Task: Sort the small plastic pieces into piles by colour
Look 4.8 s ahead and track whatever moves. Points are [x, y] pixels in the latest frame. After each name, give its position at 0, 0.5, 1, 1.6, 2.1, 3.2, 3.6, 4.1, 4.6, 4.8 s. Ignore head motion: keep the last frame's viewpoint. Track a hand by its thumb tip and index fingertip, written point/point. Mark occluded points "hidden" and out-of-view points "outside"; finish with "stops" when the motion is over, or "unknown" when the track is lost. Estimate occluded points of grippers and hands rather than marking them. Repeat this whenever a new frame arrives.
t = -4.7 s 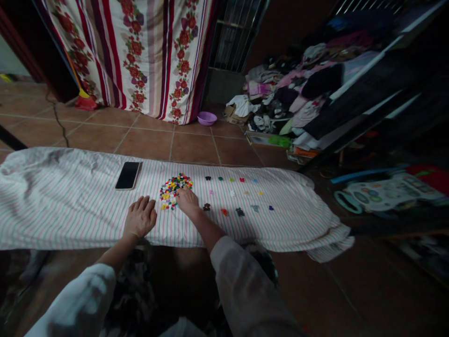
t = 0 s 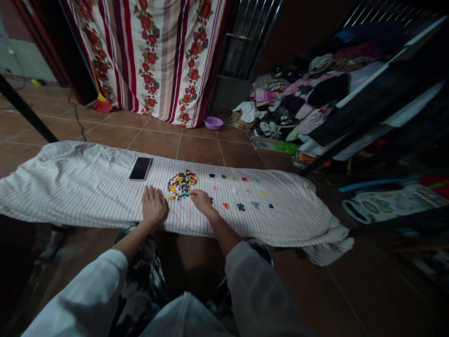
small dark green plastic piece: hidden hidden hidden [191, 193] [212, 186] [225, 179] [224, 178] [225, 179] hidden hidden
right hand: [193, 196]/[188, 195] [191, 196]/[187, 195] [190, 196]/[187, 195] [193, 197]/[190, 193] [214, 189]/[211, 185] [227, 182]/[224, 177] [224, 180]/[223, 176] [227, 181]/[224, 176] [204, 187]/[199, 184] [190, 192]/[186, 192]

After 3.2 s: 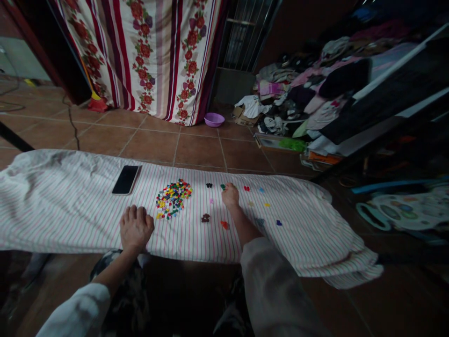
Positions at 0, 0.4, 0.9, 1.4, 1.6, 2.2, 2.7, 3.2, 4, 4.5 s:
small brown plastic piece: hidden hidden hidden hidden hidden hidden hidden [171, 202] [204, 211] [204, 213]
right hand: [227, 192]/[224, 186] [223, 190]/[222, 184] [226, 192]/[223, 184] [199, 200]/[193, 197] [182, 207]/[178, 206] [175, 202]/[175, 202] [176, 201]/[175, 203] [173, 201]/[173, 202] [207, 213]/[204, 211] [208, 214]/[203, 213]

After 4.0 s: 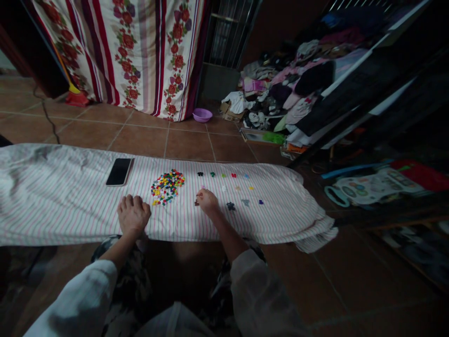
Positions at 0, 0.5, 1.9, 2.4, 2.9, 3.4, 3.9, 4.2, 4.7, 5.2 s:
small tan plastic piece: hidden hidden hidden hidden hidden hidden [170, 184] [175, 185] [193, 187] [240, 189]
right hand: [200, 198]/[197, 196] [201, 199]/[196, 198] [192, 193]/[187, 192] [176, 188]/[169, 185] [169, 188]/[163, 188] [165, 186]/[164, 188] [171, 185]/[169, 186] [175, 187]/[174, 188] [193, 187]/[192, 189] [242, 190]/[240, 188]

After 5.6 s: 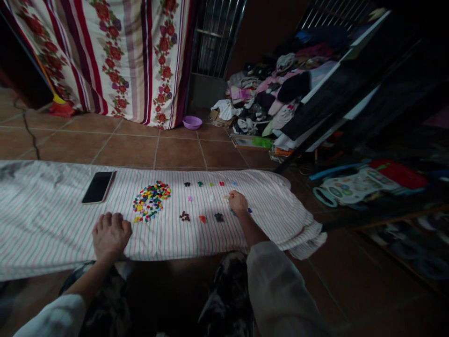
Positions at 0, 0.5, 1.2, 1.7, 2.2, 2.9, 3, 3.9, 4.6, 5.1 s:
small grey plastic piece: hidden hidden hidden hidden hidden hidden hidden [160, 210] [228, 217] [242, 217]
left hand: [124, 221]/[121, 219] [124, 221]/[121, 218] [124, 221]/[121, 219] [123, 221]/[121, 216] [121, 221]/[119, 216] [121, 221]/[117, 215] [120, 221]/[118, 215] [120, 223]/[118, 219] [133, 251]/[130, 232] [141, 252]/[126, 232]
right hand: [232, 198]/[229, 196] [231, 197]/[225, 195] [232, 199]/[226, 194] [181, 200]/[172, 199] [139, 209]/[135, 210] [137, 206]/[137, 204] [137, 206]/[137, 204] [158, 215]/[160, 213] [229, 219]/[228, 218] [244, 218]/[241, 217]

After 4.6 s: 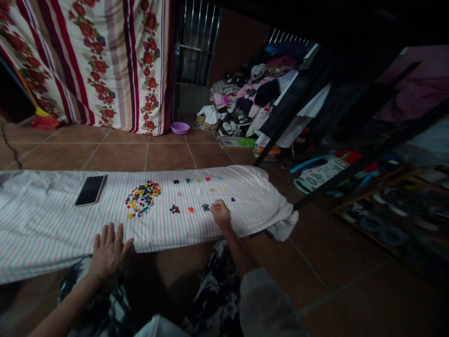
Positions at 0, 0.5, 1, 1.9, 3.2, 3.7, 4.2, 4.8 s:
small grey plastic piece: [213, 206] [227, 205] [223, 204] hidden hidden hidden hidden hidden
left hand: [128, 243]/[124, 228] [136, 243]/[120, 227] [134, 248]/[121, 227] [131, 247]/[122, 228] [122, 248]/[124, 229] [122, 245]/[124, 227] [123, 247]/[122, 228] [122, 257]/[125, 236]
right hand: [214, 207]/[214, 206] [228, 206]/[226, 206] [225, 205]/[222, 203] [218, 203]/[216, 203] [219, 203]/[216, 203] [219, 204]/[216, 203] [221, 206]/[222, 200] [224, 220]/[223, 211]

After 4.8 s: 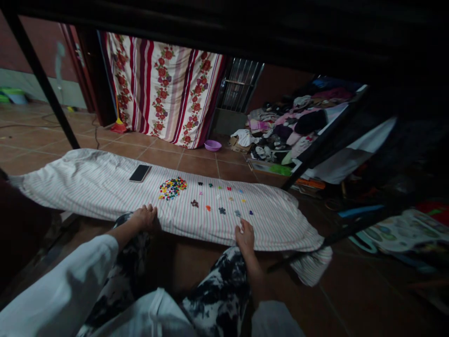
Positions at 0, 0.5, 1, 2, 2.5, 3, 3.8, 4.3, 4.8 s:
small black plastic piece: hidden hidden hidden hidden hidden [178, 183] [203, 184] stops
left hand: [151, 224]/[155, 211] [154, 218]/[155, 216] [152, 198]/[152, 195] stops
right hand: [239, 227]/[239, 220] [232, 224]/[230, 219] [200, 207]/[197, 206] [175, 190]/[173, 191] [172, 190]/[173, 190] [176, 182]/[176, 185] [204, 185]/[201, 183] [206, 186]/[204, 183] [201, 186]/[199, 183]

